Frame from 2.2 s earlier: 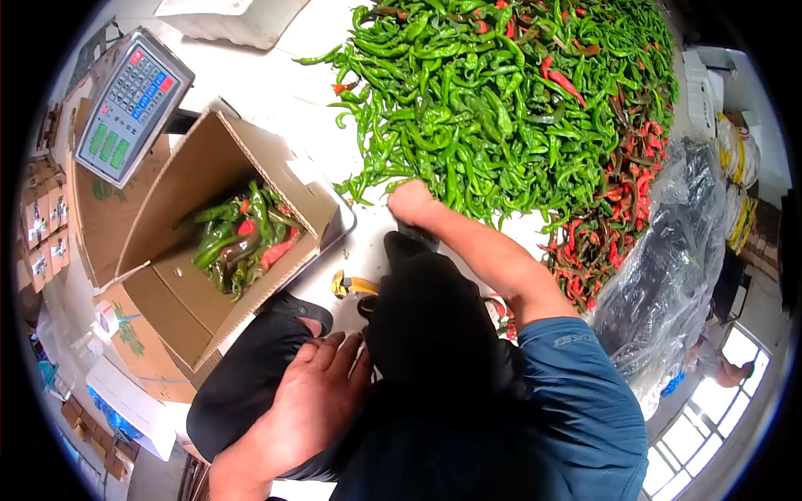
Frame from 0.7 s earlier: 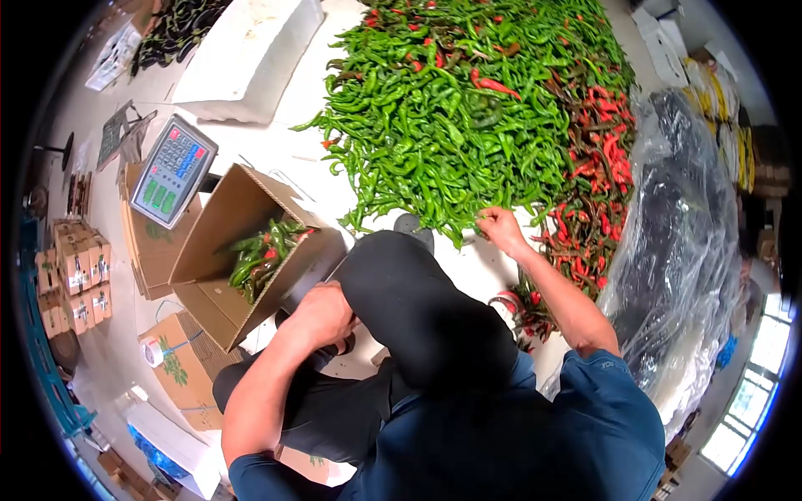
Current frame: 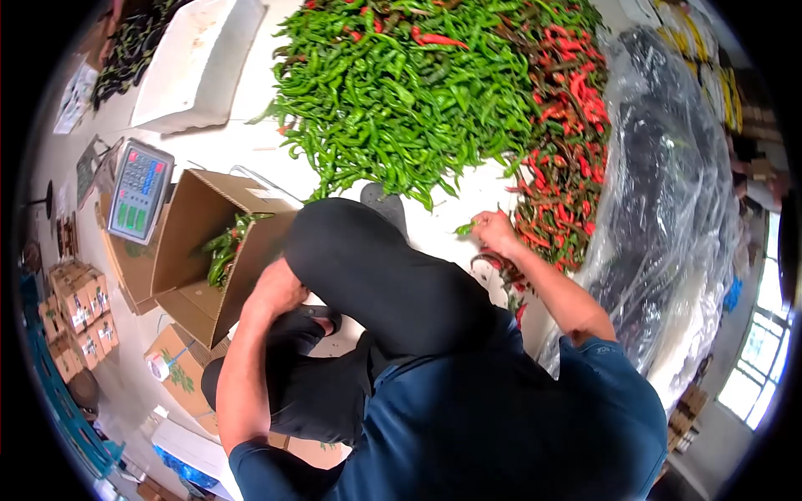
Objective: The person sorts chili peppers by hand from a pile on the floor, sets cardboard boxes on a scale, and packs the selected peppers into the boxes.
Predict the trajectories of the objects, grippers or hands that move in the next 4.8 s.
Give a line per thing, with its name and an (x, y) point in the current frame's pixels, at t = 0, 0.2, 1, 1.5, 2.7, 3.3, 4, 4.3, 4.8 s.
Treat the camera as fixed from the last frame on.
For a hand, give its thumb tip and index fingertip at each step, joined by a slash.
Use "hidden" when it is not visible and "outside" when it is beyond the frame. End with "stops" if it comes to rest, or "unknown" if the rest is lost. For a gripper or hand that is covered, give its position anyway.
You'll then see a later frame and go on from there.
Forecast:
small green pepper: (465, 229) (512, 237) (565, 355) (561, 353) hidden hidden hidden hidden hidden
stained foam box: hidden hidden (527, 398) (527, 398) (507, 413) (524, 405) (514, 402) (514, 376) (535, 357)
left hand: (311, 283)/(314, 269) (307, 284)/(313, 271) (296, 272)/(296, 259) (306, 295)/(311, 284) (293, 318)/(286, 314) (301, 301)/(294, 300) (302, 303)/(299, 303) (296, 297)/(291, 290) (299, 298)/(293, 291)
right hand: (473, 229)/(472, 225) (520, 237)/(520, 232) (569, 351)/(571, 352) (560, 358)/(562, 353) (490, 428)/(487, 429) (512, 383)/(511, 385) (471, 407)/(475, 409) (468, 399)/(471, 396) (489, 375)/(495, 375)

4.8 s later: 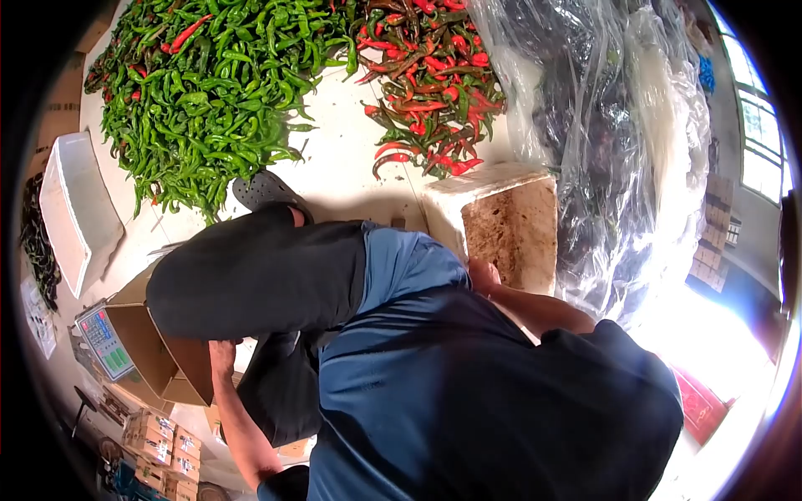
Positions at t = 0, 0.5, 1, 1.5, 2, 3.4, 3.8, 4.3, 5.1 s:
empty cardboard box with green print: hidden hidden (343, 38) (343, 38) (377, 44) (104, 215) stops
small orange-red pepper: (155, 201) (155, 201) (155, 201) (155, 201) (155, 201) (155, 201) (153, 193) (169, 147) hidden
left hand: (230, 324)/(230, 319) (228, 325)/(226, 321) (214, 320)/(216, 319) (219, 312)/(216, 301) (217, 323)/(211, 303) (197, 370)/(180, 343) (195, 358)/(178, 326) (197, 349)/(187, 329) (228, 325)/(223, 317)
right hand: (457, 276)/(467, 271) (448, 275)/(455, 268) (402, 132)/(410, 136) (359, 76)/(367, 35) (435, 58)/(417, 57) (127, 236)/(129, 232) (154, 202)/(155, 199) (144, 183)/(149, 174) (442, 158)/(444, 161)

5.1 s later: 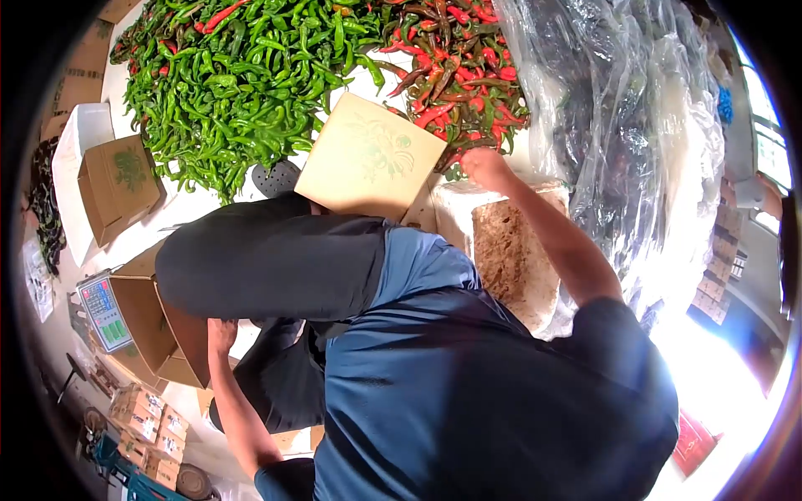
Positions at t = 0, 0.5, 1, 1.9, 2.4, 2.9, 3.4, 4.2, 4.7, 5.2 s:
empty cardboard box with green print: (371, 157) (371, 157) (371, 157) (371, 157) (368, 158) (369, 148) (377, 129) (136, 133) (134, 184) (134, 184)
left hand: (233, 309)/(230, 301) (227, 325)/(229, 320) (255, 319)/(253, 307) (246, 292)/(244, 281) (249, 314)/(247, 303) (257, 310)/(256, 297) (252, 312)/(253, 301) (207, 336)/(203, 342) (209, 325)/(198, 313) (244, 302)/(246, 284)
right hand: (464, 166)/(466, 170) (462, 176)/(463, 176) (441, 176)/(441, 177) (511, 237)/(517, 236) (418, 176)/(418, 178) (329, 200)/(321, 169) (400, 108)/(403, 102) (130, 142)/(139, 138) (158, 190)/(166, 175) (424, 32)/(419, 32)

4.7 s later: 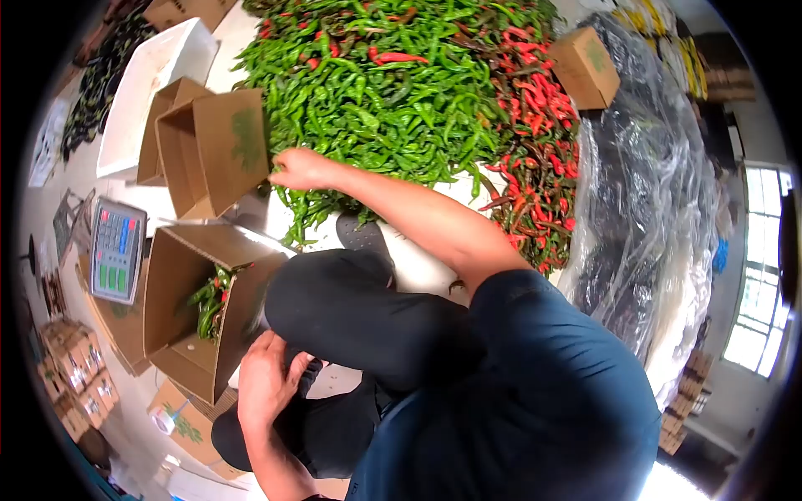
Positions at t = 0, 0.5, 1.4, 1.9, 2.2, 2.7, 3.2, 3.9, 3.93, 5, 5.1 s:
empty cardboard box with green print: (584, 69) (584, 69) (582, 67) (615, 44) outside (210, 27) (199, 73) stops
brownish-green peppers: hidden hidden hidden hidden hidden hidden hidden (292, 67) (291, 68) (332, 43) (325, 53)
left hand: (310, 358)/(295, 339) (313, 341)/(320, 324) (297, 365)/(298, 356) (317, 373)/(307, 357) (329, 363)/(315, 338) (321, 357)/(313, 326) (272, 359)/(264, 326) (226, 333)/(221, 308) (224, 334)/(219, 310) (206, 342)/(203, 324) (205, 342)/(202, 324)
right hand: (272, 180)/(282, 170) (540, 176)/(536, 173) (597, 94)/(593, 97) (614, 74)/(614, 73) (576, 37)/(571, 39) (237, 18)/(250, 7) (204, 33)/(207, 27) (306, 64)/(303, 57) (306, 64)/(304, 57) (349, 26)/(342, 29) (343, 32)/(338, 35)

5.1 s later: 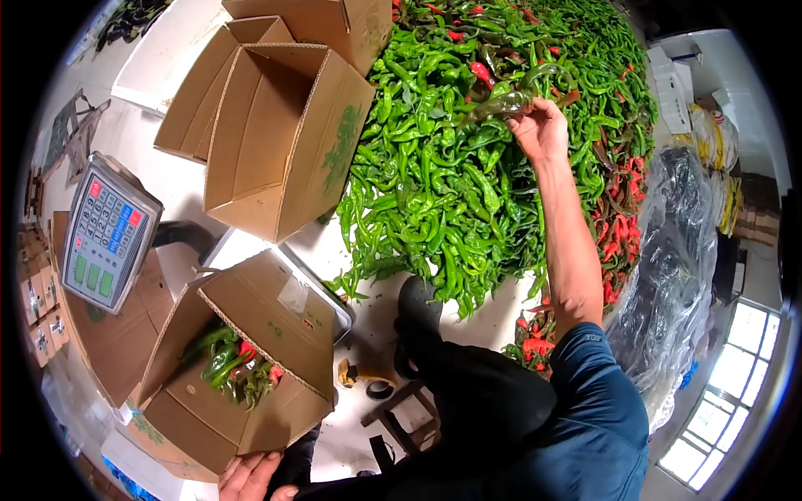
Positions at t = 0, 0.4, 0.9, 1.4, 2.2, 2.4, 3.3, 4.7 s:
brownish-green peppers: (501, 105) (485, 140) (472, 174) (479, 270) hidden hidden hidden hidden
small bunch of red and green peppers: hidden hidden hidden hidden hidden hidden (442, 59) (462, 59)
left hand: (287, 485)/(274, 456) (289, 483)/(276, 453) (306, 482)/(285, 456) outside/(347, 490) outside/(352, 492) outside/(338, 484) (302, 459)/(292, 431) (305, 455)/(289, 417)
right hand: (536, 97)/(530, 97) (511, 132)/(500, 134) (505, 162)/(489, 149) (517, 260)/(500, 240) (424, 93)/(420, 93) (434, 77)/(421, 70) (459, 64)/(465, 56) (481, 63)/(490, 60)

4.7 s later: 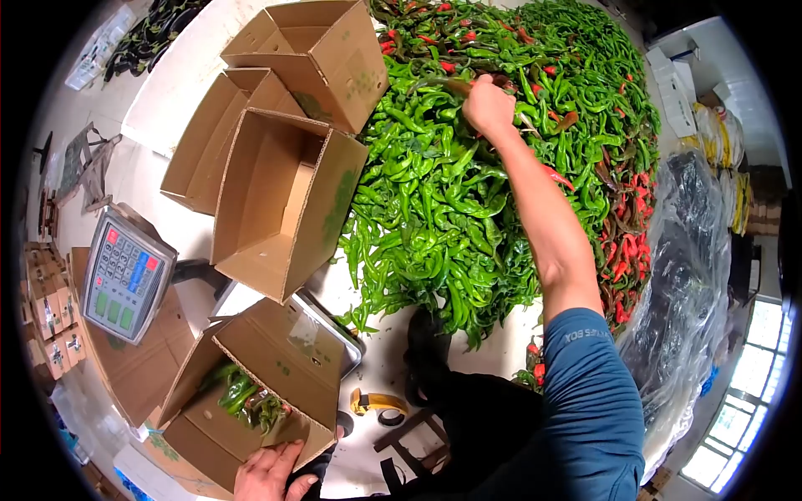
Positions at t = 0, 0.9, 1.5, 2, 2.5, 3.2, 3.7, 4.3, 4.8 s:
small bunch of red and green peppers: (461, 86) (206, 8) (189, 93) stops
handful of dark red and green peppers: hidden hidden (485, 79) (479, 76) (569, 81) (566, 116) (512, 86) (486, 92) (546, 113)
left hand: (309, 478)/(296, 444) (326, 484)/(305, 449) (311, 487)/(296, 452) (309, 474)/(295, 441) (304, 472)/(292, 439) (303, 472)/(290, 429) (304, 470)/(289, 426) (304, 472)/(290, 434) (290, 471)/(280, 435)
right hand: (474, 96)/(483, 91) outside (482, 90)/(487, 87) (476, 89)/(485, 90) (567, 83)/(575, 80) (557, 100)/(561, 107) (509, 85)/(517, 85) (481, 88)/(487, 85) (550, 113)/(547, 113)

